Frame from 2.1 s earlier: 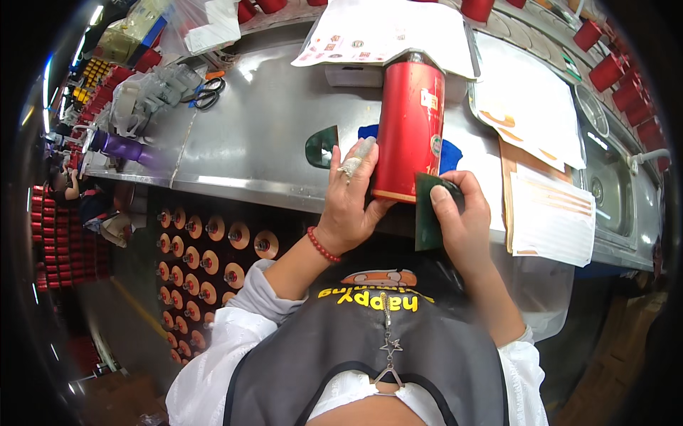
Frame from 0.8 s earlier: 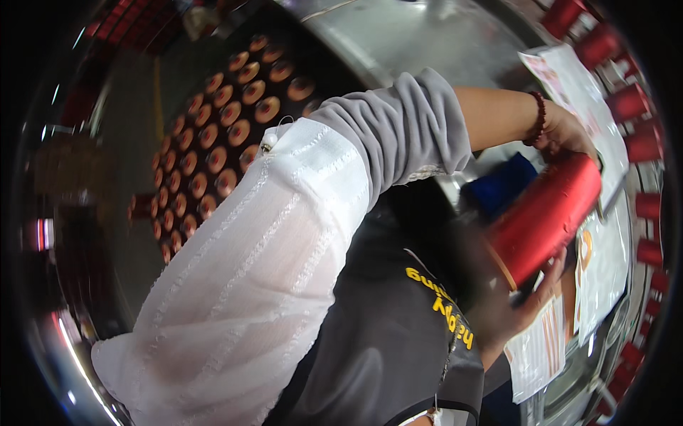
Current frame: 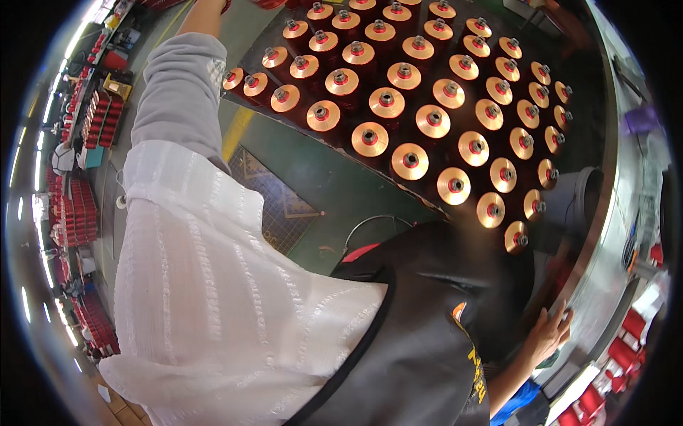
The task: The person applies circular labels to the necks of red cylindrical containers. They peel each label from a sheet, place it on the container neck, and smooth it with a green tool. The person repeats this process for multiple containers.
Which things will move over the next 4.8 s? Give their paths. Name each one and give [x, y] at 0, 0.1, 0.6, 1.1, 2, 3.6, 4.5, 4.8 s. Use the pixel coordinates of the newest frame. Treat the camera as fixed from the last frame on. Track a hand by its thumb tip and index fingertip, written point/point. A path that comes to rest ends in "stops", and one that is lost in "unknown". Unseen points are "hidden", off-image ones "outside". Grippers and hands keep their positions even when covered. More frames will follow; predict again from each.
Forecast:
red bottle with printed decals: [267, 3] [243, 15] [251, 55] [279, 61] hidden hidden hidden hidden
plain red bottle: hidden hidden hidden hidden [571, 411] [568, 382] [563, 388] [561, 390]
green plastic scraper: [547, 359] hidden hidden hidden hidden hidden outside outside
left hand: outside outside [248, 41]/[235, 49] [260, 40]/[247, 48] [553, 334]/[563, 339] [565, 393]/[591, 367] [547, 394]/[583, 374] [564, 388]/[578, 374]
right hand: [548, 316]/[567, 303] [548, 319]/[571, 309] [549, 332]/[575, 322] [543, 346]/[563, 334] [585, 419]/[577, 425] outside outside outside

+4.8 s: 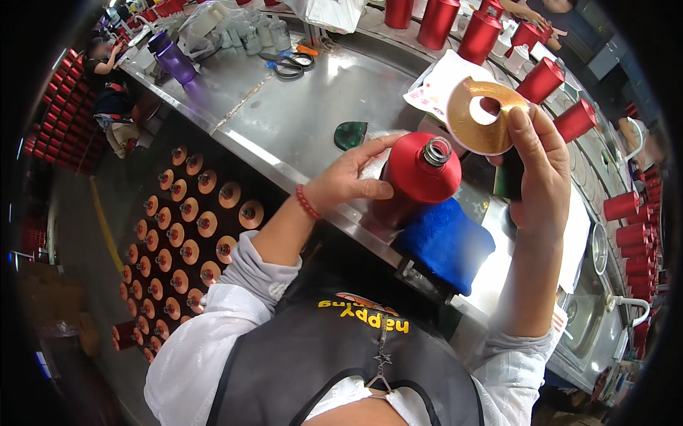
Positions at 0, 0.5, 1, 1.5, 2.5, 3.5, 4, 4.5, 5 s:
plain red bottle: [416, 179] [417, 178] [412, 184] [418, 172] [421, 169] [421, 166] [423, 166] stops
green plastic scraper: [507, 178] [503, 180] hidden hidden hidden [473, 174] [474, 173] hidden hidden
gold ring label: [487, 116] [482, 121] [440, 159] [435, 162] [432, 162] [435, 159] [435, 160] [438, 159] [431, 154]
left hand: [392, 194]/[406, 138] [410, 166]/[437, 133] [399, 161]/[412, 141] [400, 167]/[400, 138] [410, 165]/[407, 128] [410, 159]/[410, 128] [415, 162]/[412, 129] [426, 221]/[431, 175] [414, 193]/[432, 180]
right hand: [517, 113]/[493, 100] [504, 116]/[488, 105] [465, 164]/[462, 175] [467, 151]/[452, 162] [464, 160]/[455, 146] [448, 169]/[452, 151] [450, 167]/[454, 149] [451, 168]/[457, 148] [438, 174]/[447, 159]

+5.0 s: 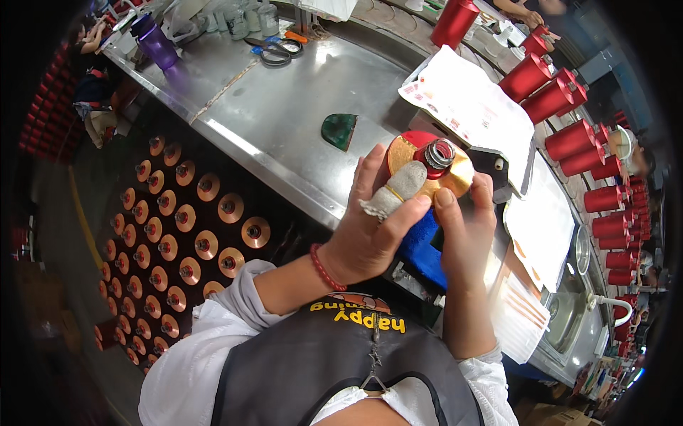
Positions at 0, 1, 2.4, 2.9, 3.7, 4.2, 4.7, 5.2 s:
plain red bottle: [423, 177] [430, 176] [427, 187] [422, 186] [406, 193] [406, 195] [406, 196] [397, 196]
gold ring label: [430, 168] [438, 166] [434, 177] [427, 178] [412, 182] stops
left hand: [407, 210]/[430, 203] [424, 218]/[439, 211] [429, 202]/[414, 148] [426, 200]/[411, 146] [406, 200]/[407, 140] [405, 197]/[408, 142] [402, 203]/[404, 139] [381, 167]/[411, 149]
right hand: [436, 192]/[447, 174] [450, 176]/[455, 155] [450, 187]/[459, 176] [460, 156]/[448, 151] [437, 195]/[442, 155] [434, 198]/[444, 157] [435, 199]/[444, 158] [419, 208]/[431, 166]

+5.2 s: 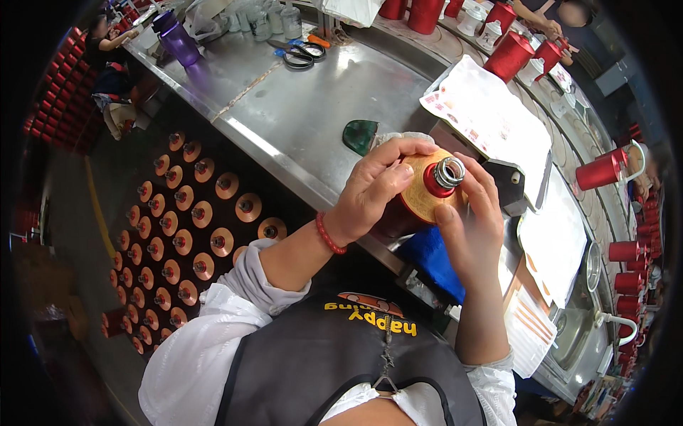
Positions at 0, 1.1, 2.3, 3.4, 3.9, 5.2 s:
left hand: [405, 166]/[433, 151] [420, 231]/[430, 200] [403, 212]/[407, 185] [424, 208]/[413, 156] [431, 237]/[413, 146] [425, 187]/[443, 157]
right hand: [439, 207]/[451, 168] [469, 200]/[453, 161] [449, 206]/[452, 161] [458, 203]/[451, 163] [474, 212]/[500, 159] [453, 214]/[462, 184]

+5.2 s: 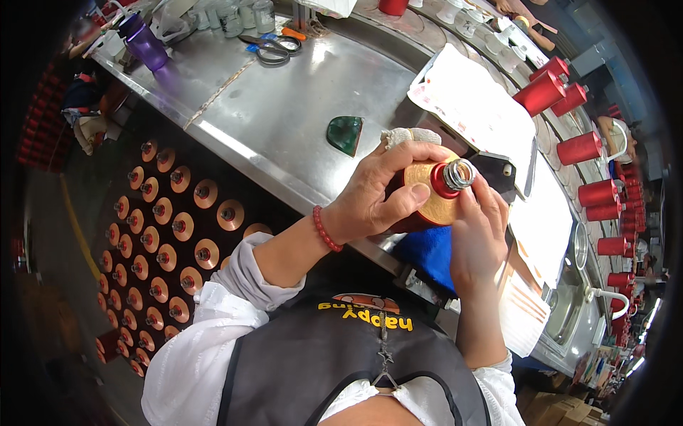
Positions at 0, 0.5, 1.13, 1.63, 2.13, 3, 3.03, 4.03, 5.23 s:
green plastic scraper: hidden [506, 205] [493, 170] [468, 168] [475, 166] [469, 160] [466, 159] [469, 155] [453, 144]
left hand: [427, 191]/[442, 157] [437, 214]/[421, 140] [427, 209]/[427, 147] [437, 230]/[424, 146] [427, 223]/[417, 137] [431, 223]/[420, 134] [433, 222]/[420, 135] [444, 229]/[428, 145] [437, 222]/[432, 155]
right hand: [453, 214]/[460, 183] [509, 199]/[514, 180] [485, 152]/[489, 134] [478, 146]/[483, 129] [470, 147]/[471, 131] [467, 144]/[468, 130] [470, 141]/[471, 128] [468, 138]/[469, 125] [446, 138]/[443, 116]

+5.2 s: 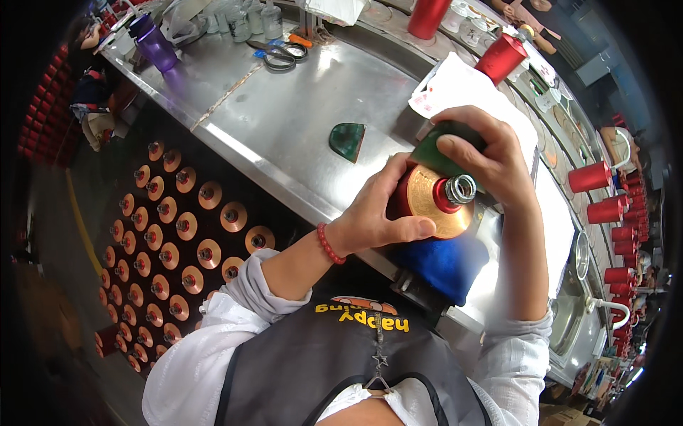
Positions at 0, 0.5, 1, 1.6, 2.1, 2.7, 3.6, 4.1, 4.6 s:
plain red bottle: [427, 202] [427, 199] [429, 199] [429, 204] [429, 197] [435, 206] [429, 206] [464, 239] [476, 236]
green plastic scraper: [449, 150] [427, 133] [464, 163] [463, 166] [445, 237] [490, 242] [475, 138] [499, 286] hidden
left hand: [431, 227]/[430, 162] [431, 222]/[442, 162] [422, 213]/[436, 160] [420, 235]/[435, 160] [436, 236]/[412, 161] [447, 243]/[413, 170] [424, 249]/[415, 158] [502, 221]/[476, 194] [490, 220]/[469, 184]
right hand: [442, 145]/[439, 124] [410, 132]/[406, 117] [464, 145]/[462, 135] [461, 137]/[450, 126] [439, 258]/[447, 242] [481, 239]/[487, 228] [472, 126]/[468, 112] [504, 274]/[502, 255] [525, 183]/[516, 168]

